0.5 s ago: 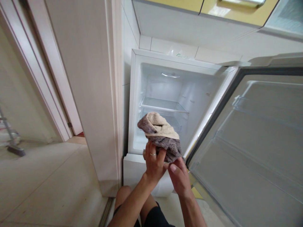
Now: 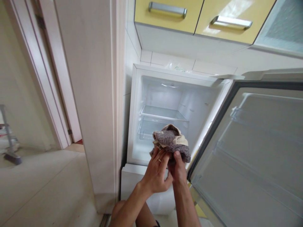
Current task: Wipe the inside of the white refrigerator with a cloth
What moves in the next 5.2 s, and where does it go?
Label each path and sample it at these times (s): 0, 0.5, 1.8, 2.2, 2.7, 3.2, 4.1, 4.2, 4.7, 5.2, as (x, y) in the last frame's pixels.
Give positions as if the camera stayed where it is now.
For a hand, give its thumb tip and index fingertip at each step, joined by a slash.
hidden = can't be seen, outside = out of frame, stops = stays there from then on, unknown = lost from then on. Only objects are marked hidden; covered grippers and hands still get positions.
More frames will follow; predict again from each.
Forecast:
brown and cream cloth: (171, 143) (169, 126) (156, 98) (146, 92) (149, 90) (162, 92) (159, 104) (155, 103) (146, 104) (144, 111)
left hand: (168, 171)/(173, 152) (157, 156)/(161, 143) (137, 111)/(130, 106) stops
right hand: (174, 150)/(170, 144) (172, 127)/(175, 123) (159, 97)/(159, 94) (145, 92)/(150, 84) (150, 90)/(148, 86) (164, 92)/(162, 90) (161, 104)/(161, 101) (156, 103)/(157, 101) (146, 105)/(145, 102) (145, 112)/(142, 108)

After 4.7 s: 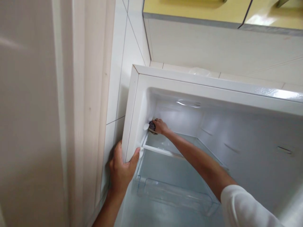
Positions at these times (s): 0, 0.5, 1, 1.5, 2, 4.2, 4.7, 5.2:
brown and cream cloth: (153, 127) (150, 143) (158, 141) (207, 138) (200, 133) (197, 135) (197, 132) (208, 129)
right hand: (153, 128)/(152, 123) (150, 145)/(146, 137) (162, 143)/(160, 133) (197, 133)/(194, 133) (187, 133)/(190, 131) (190, 135)/(193, 133) (194, 127)/(193, 128) (209, 127)/(207, 127)

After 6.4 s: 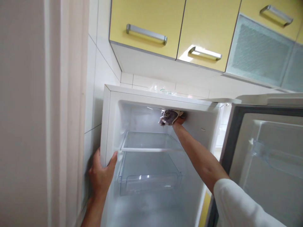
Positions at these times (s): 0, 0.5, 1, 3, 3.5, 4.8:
brown and cream cloth: hidden hidden (136, 113) outside outside outside
left hand: (115, 152)/(101, 148) (115, 153)/(101, 149) (114, 154)/(102, 148) outside outside outside

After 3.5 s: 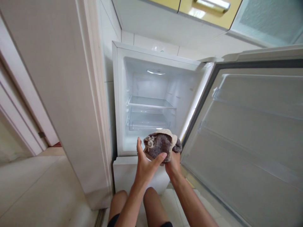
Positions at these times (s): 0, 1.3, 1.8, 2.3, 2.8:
brown and cream cloth: (161, 145) (175, 176) (181, 181) (182, 178) (175, 177)
left hand: (162, 154)/(139, 140) (180, 179)/(166, 162) (183, 182)/(168, 163) (177, 180)/(164, 161) (174, 179)/(160, 162)
right hand: (163, 144)/(166, 141) (188, 185)/(181, 180) (186, 181)/(182, 182) (200, 190)/(198, 190) outside

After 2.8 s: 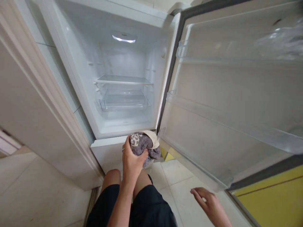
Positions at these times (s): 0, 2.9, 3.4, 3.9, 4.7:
brown and cream cloth: (144, 146) hidden hidden (60, 209) (95, 169)
white refrigerator door: (232, 98) (164, 86) (111, 51) (124, 78) (122, 76)
right hand: (193, 192)/(191, 197) outside/(196, 226) (116, 148)/(110, 135) (102, 122)/(94, 111) (126, 141)/(115, 133)

